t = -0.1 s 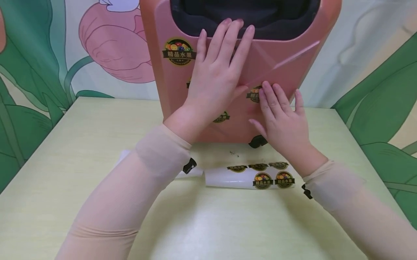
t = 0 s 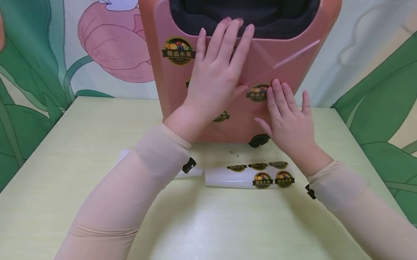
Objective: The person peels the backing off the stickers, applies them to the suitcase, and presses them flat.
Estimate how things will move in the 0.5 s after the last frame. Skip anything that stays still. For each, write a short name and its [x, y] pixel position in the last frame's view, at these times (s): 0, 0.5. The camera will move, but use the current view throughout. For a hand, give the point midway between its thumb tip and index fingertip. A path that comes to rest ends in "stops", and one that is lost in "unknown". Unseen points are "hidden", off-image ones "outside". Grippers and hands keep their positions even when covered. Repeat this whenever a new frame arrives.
right hand: [256, 105] [243, 117]

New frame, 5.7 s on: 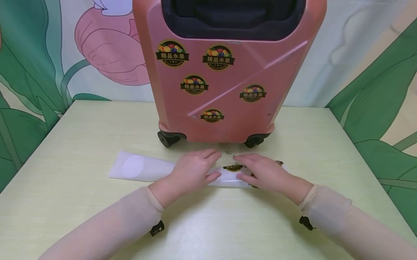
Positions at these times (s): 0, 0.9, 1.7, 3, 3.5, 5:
white sheet of fruit stickers: [244, 176] [244, 175] [242, 166] [236, 174] [236, 176] [239, 176]
left hand: [220, 161] [223, 170] [224, 169] [228, 170] [227, 171] [221, 169]
right hand: [233, 164] [232, 168] [232, 167] [228, 172] [229, 170] [237, 167]

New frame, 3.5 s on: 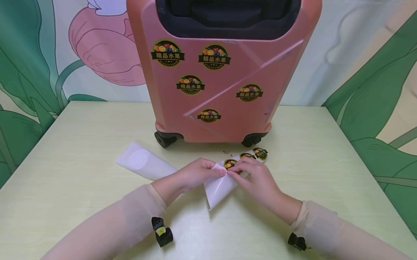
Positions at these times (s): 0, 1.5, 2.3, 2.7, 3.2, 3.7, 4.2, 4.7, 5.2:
white sheet of fruit stickers: [233, 176] [237, 175] [230, 171] [237, 184] stops
round black-and-gold fruit sticker: [231, 165] [234, 163] [235, 166] [234, 162] [232, 156] [234, 152] [232, 149] [235, 141] [242, 129]
left hand: [225, 171] [219, 169] [212, 160] [225, 160] [230, 158] [225, 155] [222, 152] [222, 144] [218, 138]
right hand: [227, 170] [235, 167] [241, 161] [239, 159] [233, 161] [232, 153] [241, 150] [243, 145] [250, 133]

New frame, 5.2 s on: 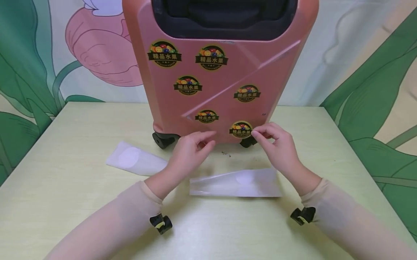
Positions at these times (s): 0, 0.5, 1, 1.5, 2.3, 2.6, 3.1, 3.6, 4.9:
round black-and-gold fruit sticker: [240, 130] [241, 123] [238, 120] stops
left hand: [216, 139] [224, 147] [220, 139] [220, 138] [219, 135] [218, 135] [219, 135] [219, 81] [221, 53]
right hand: [248, 134] [248, 127] [245, 125] [245, 126] [245, 126] [245, 125] [246, 126] [245, 136] [225, 140]

